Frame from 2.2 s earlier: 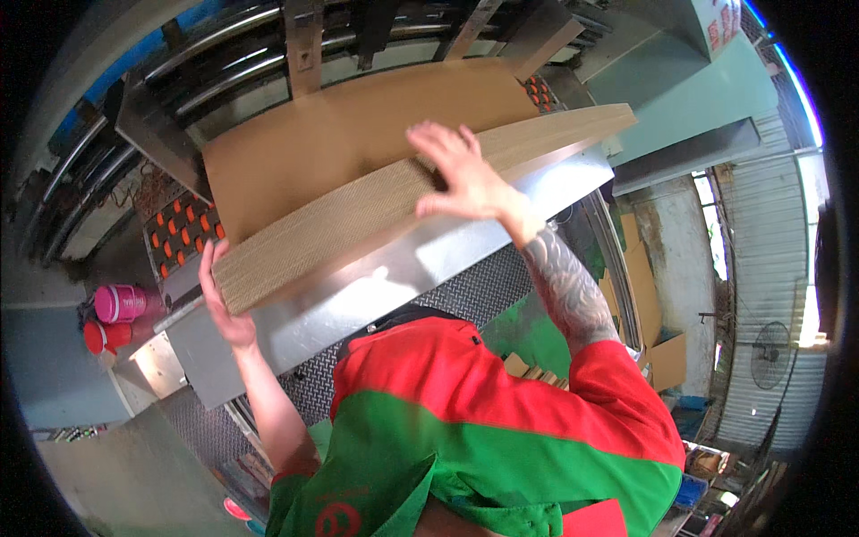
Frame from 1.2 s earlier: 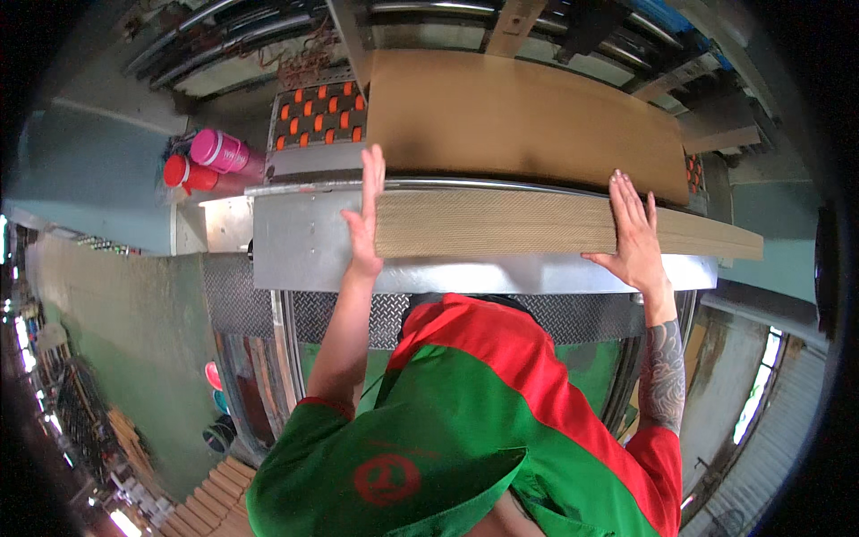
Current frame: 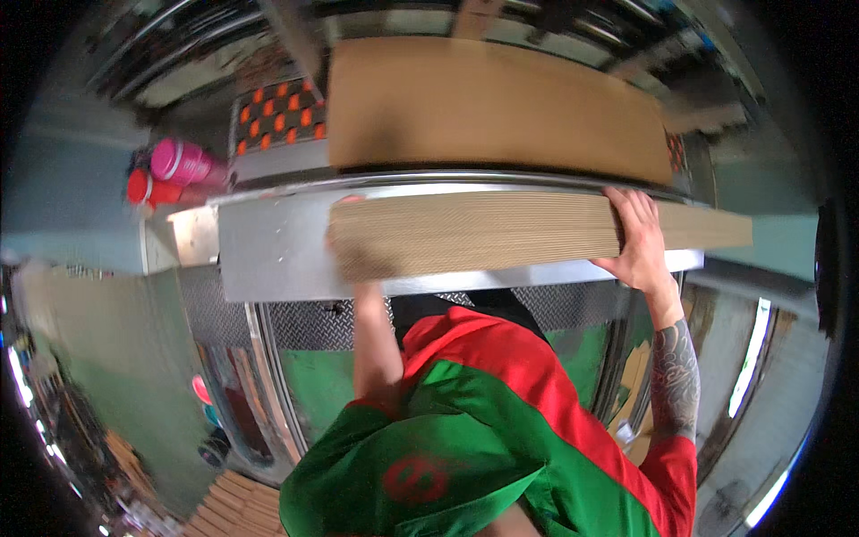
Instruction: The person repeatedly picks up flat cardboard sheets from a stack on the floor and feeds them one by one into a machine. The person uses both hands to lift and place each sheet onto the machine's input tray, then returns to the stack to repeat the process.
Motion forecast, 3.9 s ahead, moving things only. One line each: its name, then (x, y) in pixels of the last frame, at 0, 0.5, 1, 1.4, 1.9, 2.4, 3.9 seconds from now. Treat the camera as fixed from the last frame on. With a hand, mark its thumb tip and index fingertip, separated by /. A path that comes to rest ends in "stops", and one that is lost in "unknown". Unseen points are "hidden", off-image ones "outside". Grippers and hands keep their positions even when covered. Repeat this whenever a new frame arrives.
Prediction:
stack of cardboard sheets: (523, 231) (676, 286) (703, 275) (664, 203) (587, 181) (569, 174) (581, 81)
left hand: (363, 215)/(361, 204) (355, 253)/(350, 207) (279, 374)/(262, 316) (236, 283)/(245, 248) (298, 218)/(321, 219) (362, 296)/(376, 287) (332, 138)/(343, 141)
right hand: (593, 253)/(608, 186) (676, 290)/(668, 283) (631, 249)/(619, 232) (640, 252)/(625, 237) (642, 238)/(620, 242) (641, 232)/(619, 237) (608, 163)/(599, 162)

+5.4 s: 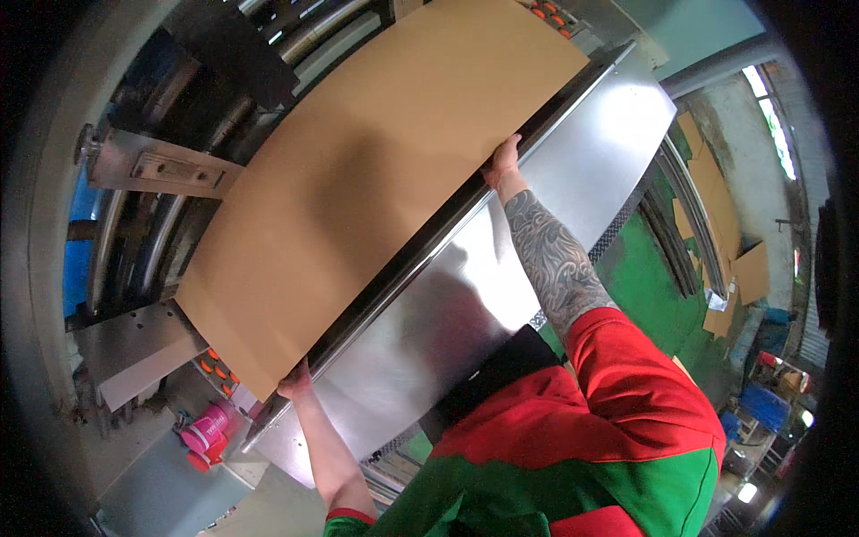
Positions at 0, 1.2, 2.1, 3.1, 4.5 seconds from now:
stack of cardboard sheets: (369, 181) (474, 325) (474, 325) (474, 325) hidden
left hand: (264, 368)/(272, 346) (426, 392)/(408, 383) (505, 405)/(495, 390) (546, 407)/(545, 392) (550, 468)/(542, 460)
right hand: (516, 128)/(486, 124) (511, 451)/(510, 446) (497, 476)/(491, 472) (524, 470)/(525, 469) (539, 489)/(538, 486)

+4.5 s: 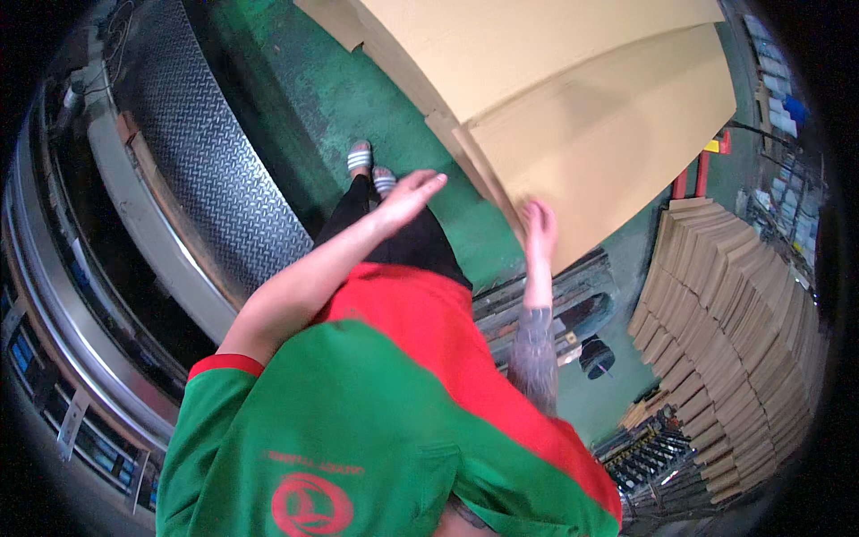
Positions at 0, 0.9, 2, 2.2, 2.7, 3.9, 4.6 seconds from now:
stack of cardboard sheets: (611, 141) (610, 145) (642, 166) (637, 140) (650, 121) (664, 113) (665, 106)
left hand: (439, 173)/(435, 174) (504, 148)/(486, 153) (523, 174)/(538, 191) (493, 150)/(519, 169) (439, 154)/(430, 145) (552, 193)/(501, 123) (540, 194)/(526, 162)
right hand: (532, 206)/(532, 201) (598, 236)/(592, 234) (684, 276)/(675, 264) (671, 216)/(711, 210) (627, 146)/(642, 96) (641, 179)/(654, 101) (712, 102)/(710, 80)

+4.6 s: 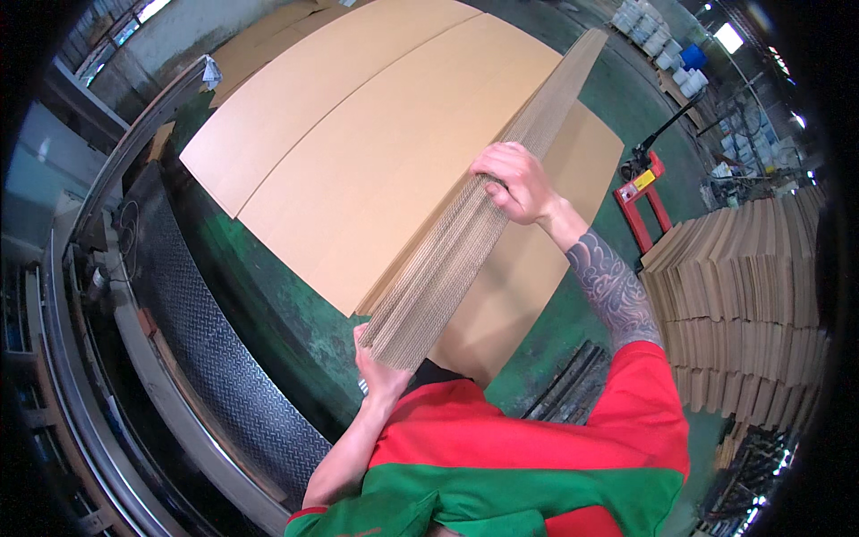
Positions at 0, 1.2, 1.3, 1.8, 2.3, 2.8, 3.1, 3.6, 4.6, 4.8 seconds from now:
stack of cardboard sheets: (476, 222) (461, 272) (457, 283) (402, 314) (200, 356) (136, 493) (91, 474) (108, 523) hidden hidden
left hand: (418, 349)/(396, 330) (375, 452)/(339, 436) (375, 454)/(338, 437) (348, 493)/(312, 469) (263, 532)/(248, 493) outside unknown
right hand: (484, 191)/(478, 173) (491, 211)/(469, 214) (496, 217)/(475, 219) (517, 223)/(492, 220) (317, 178)/(300, 169) (87, 354)/(91, 367) (77, 410)/(83, 431) (83, 418)/(93, 434) unknown

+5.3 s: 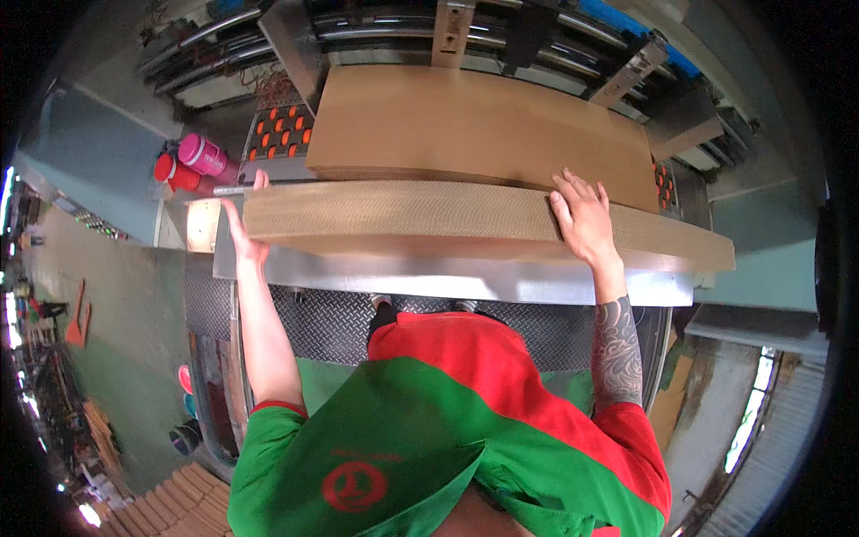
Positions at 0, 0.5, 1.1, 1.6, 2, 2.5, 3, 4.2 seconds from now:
stack of cardboard sheets: (463, 219) (477, 223) (513, 223) (492, 242) (486, 245) (473, 256) (451, 252) (467, 259)
left hand: (218, 202)/(259, 175) (237, 201)/(269, 177) (346, 233)/(335, 191) (371, 271)/(359, 216) (369, 283)/(355, 229) (361, 304)/(347, 244) (353, 284)/(343, 262) (356, 274)/(337, 232)
right hand: (555, 196)/(559, 179) (562, 199)/(569, 174) (556, 209)/(569, 188) (551, 221)/(551, 196) (549, 219)/(549, 184) (544, 163)/(561, 160) (543, 186)/(549, 147) (543, 245)/(535, 163)

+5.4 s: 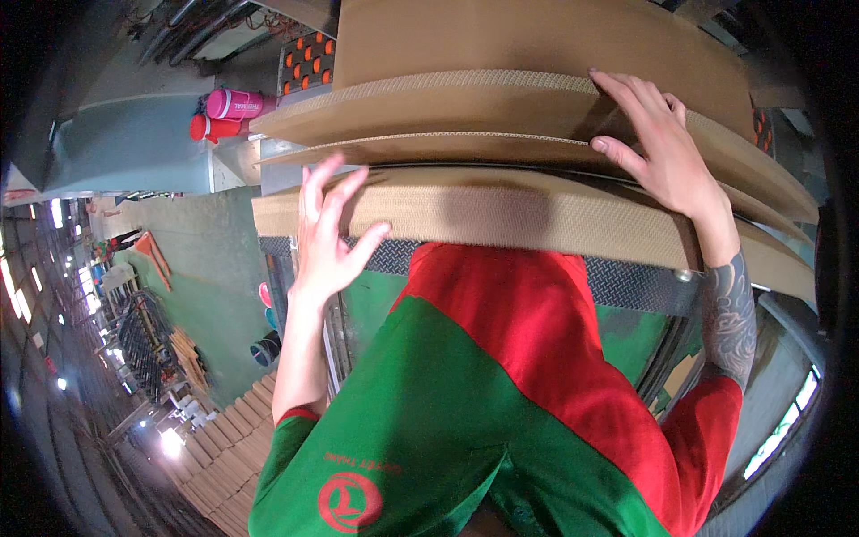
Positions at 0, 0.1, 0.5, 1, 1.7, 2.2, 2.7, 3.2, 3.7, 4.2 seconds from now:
stack of cardboard sheets: (503, 208) (503, 186) (505, 117) (500, 108) (489, 106) (509, 93) (488, 100) (505, 128) (533, 160) (528, 202)
single cardboard sheet: hidden hidden (531, 187) (506, 232) (523, 278) (513, 290) (408, 298) (474, 267) (520, 197) hidden
left hand: (388, 227)/(365, 174) (386, 205)/(364, 153) (381, 169)/(362, 124) (406, 272)/(400, 246) (354, 254)/(348, 261) (360, 283)/(359, 277) (273, 355)/(254, 324) (293, 295)/(283, 283) (332, 211)/(322, 207) (252, 226)/(251, 219)
right hand: (603, 143)/(602, 78) (600, 139)/(598, 72) (594, 120)/(597, 50) (597, 103)/(597, 28) (595, 102)/(605, 31) (621, 102)/(625, 25) (604, 115)/(623, 41) (606, 144)/(613, 63) (607, 198)/(619, 132) (603, 239)/(615, 174)

